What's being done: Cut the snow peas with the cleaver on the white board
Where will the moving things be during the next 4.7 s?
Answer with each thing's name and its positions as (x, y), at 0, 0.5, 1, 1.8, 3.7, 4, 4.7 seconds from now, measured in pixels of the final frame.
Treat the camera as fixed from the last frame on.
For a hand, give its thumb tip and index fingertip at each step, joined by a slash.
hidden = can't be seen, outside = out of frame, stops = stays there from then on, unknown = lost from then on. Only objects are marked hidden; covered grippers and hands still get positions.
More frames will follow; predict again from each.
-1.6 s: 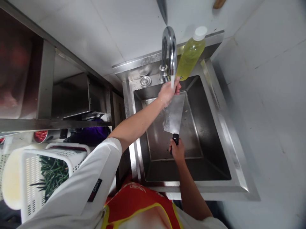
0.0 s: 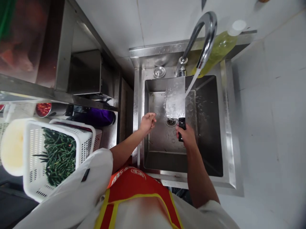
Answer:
steel cleaver with black handle: (176, 103) (182, 122) (184, 121) (177, 122) hidden hidden outside
left hand: (156, 111)/(154, 116) (179, 93)/(179, 93) (190, 107)/(188, 105) (194, 83)/(188, 92) (132, 146)/(131, 138) (130, 162)/(126, 148) outside
right hand: (176, 127)/(177, 127) (183, 140)/(186, 134) (184, 142)/(188, 135) (179, 147)/(181, 140) unknown

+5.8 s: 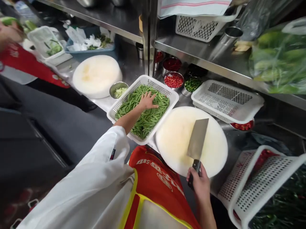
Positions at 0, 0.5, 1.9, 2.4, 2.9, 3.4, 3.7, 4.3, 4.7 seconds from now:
steel cleaver with black handle: (197, 143) (198, 140) (208, 148) (212, 153) (213, 155) (213, 155) (214, 157) (211, 162) (205, 160)
handful of green snow peas: hidden (152, 108) (189, 125) (187, 130) (190, 130) (192, 128) (194, 129) (191, 135) (187, 134)
left hand: (159, 108)/(156, 96) (156, 120)/(160, 105) (194, 119)/(188, 117) (179, 142)/(183, 132) (190, 141)/(191, 134) (199, 138)/(200, 130) (201, 143)/(203, 136) (186, 138)/(186, 136) (183, 141)/(181, 140)
right hand: (190, 167)/(193, 165) (182, 156)/(185, 159) (200, 174)/(201, 165) (206, 181)/(206, 171) (210, 186)/(210, 175) (211, 187)/(210, 176) (211, 189)/(211, 178) (217, 202)/(214, 187) (213, 201)/(210, 185)

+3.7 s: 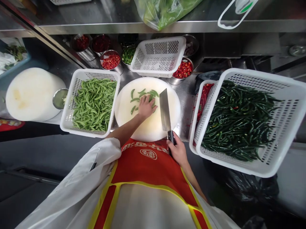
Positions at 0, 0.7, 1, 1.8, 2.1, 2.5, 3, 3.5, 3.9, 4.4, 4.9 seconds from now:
steel cleaver with black handle: (165, 114) (164, 119) (160, 120) (160, 122) (159, 123) (156, 124) (151, 125) (150, 124) (162, 122) (177, 124) (165, 125)
handful of green snow peas: (145, 99) (144, 106) (141, 107) (141, 108) (141, 108) (140, 108) (138, 105) (139, 104) (140, 106) (141, 101) (142, 101)
left hand: (156, 108)/(156, 102) (141, 111)/(142, 109) (140, 115)/(140, 115) (147, 117)/(147, 113) (145, 117)/(147, 114) (145, 118)/(147, 116) (146, 120)/(146, 119) (146, 119)/(147, 119) (148, 119)/(148, 114) (171, 108)/(172, 108) (147, 98)/(152, 97)
right hand: (167, 140)/(170, 131) (172, 147)/(173, 137) (170, 148)/(170, 137) (169, 151)/(169, 139) (167, 152)/(167, 141) (160, 155)/(162, 144) (154, 156)/(155, 146) (155, 152)/(156, 142) (162, 156)/(164, 148) (171, 152)/(175, 146) (167, 155)/(168, 148)

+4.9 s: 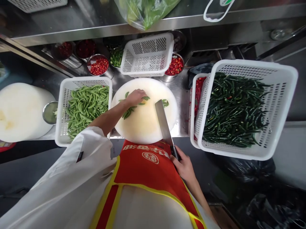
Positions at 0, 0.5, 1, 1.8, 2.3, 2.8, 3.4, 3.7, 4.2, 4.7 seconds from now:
steel cleaver with black handle: (164, 124) (160, 122) (160, 122) (156, 119) (160, 124) (158, 122) (158, 121) (157, 123) (156, 125) (159, 124)
handful of green snow peas: (138, 103) (137, 105) (139, 110) (137, 109) (134, 107) (139, 106) (142, 112) (141, 112) (140, 113) (143, 110)
left hand: (142, 99)/(147, 98) (145, 110)/(148, 109) (147, 120)/(148, 118) (143, 115)/(144, 114) (129, 110)/(132, 108) (142, 110)/(141, 102) (142, 120)/(143, 113) (139, 122)/(140, 116) (134, 117)/(136, 114) (146, 121)/(147, 114)
right hand: (171, 155)/(171, 146) (167, 149)/(167, 141) (165, 146)/(166, 141) (161, 143)/(162, 140) (165, 147)/(165, 142) (164, 143)/(164, 139) (166, 144)/(165, 141) (166, 148)/(165, 143) (163, 150)/(162, 144) (165, 149)/(165, 143)

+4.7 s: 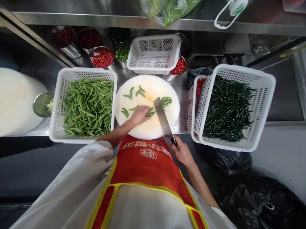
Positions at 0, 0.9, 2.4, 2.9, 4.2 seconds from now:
steel cleaver with black handle: (163, 120) (161, 119) (159, 121) (158, 121) (142, 126)
left hand: (150, 117)/(150, 111) (146, 115)/(146, 114) (126, 113)/(128, 110) (135, 112)/(137, 111) (134, 123)/(133, 123)
right hand: (170, 143)/(168, 137) (171, 145)/(168, 139) (169, 143)/(169, 142) (169, 144)/(168, 143) (157, 148)/(154, 142)

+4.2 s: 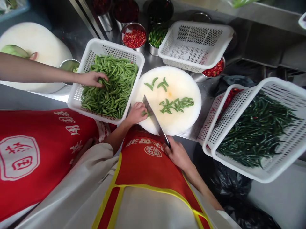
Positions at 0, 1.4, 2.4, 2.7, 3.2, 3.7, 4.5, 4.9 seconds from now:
steel cleaver with black handle: (155, 120) (189, 121) (178, 117) (176, 119) (170, 120) (174, 120) (170, 118) (170, 121)
handful of green snow peas: (168, 104) (167, 103) (180, 105) (177, 105) stops
left hand: (146, 114)/(145, 114) (168, 84)/(162, 76) (161, 118)/(164, 114) (155, 120)/(153, 116) (157, 118)/(157, 116) (161, 115)/(160, 112) (156, 116)/(154, 115) (157, 117)/(156, 117)
right hand: (165, 145)/(163, 139) (190, 144)/(191, 145) (186, 140)/(183, 137) (186, 143)/(184, 138) (182, 143)/(180, 140) (184, 144)/(182, 140) (183, 142)/(180, 137) (184, 145)/(181, 140)

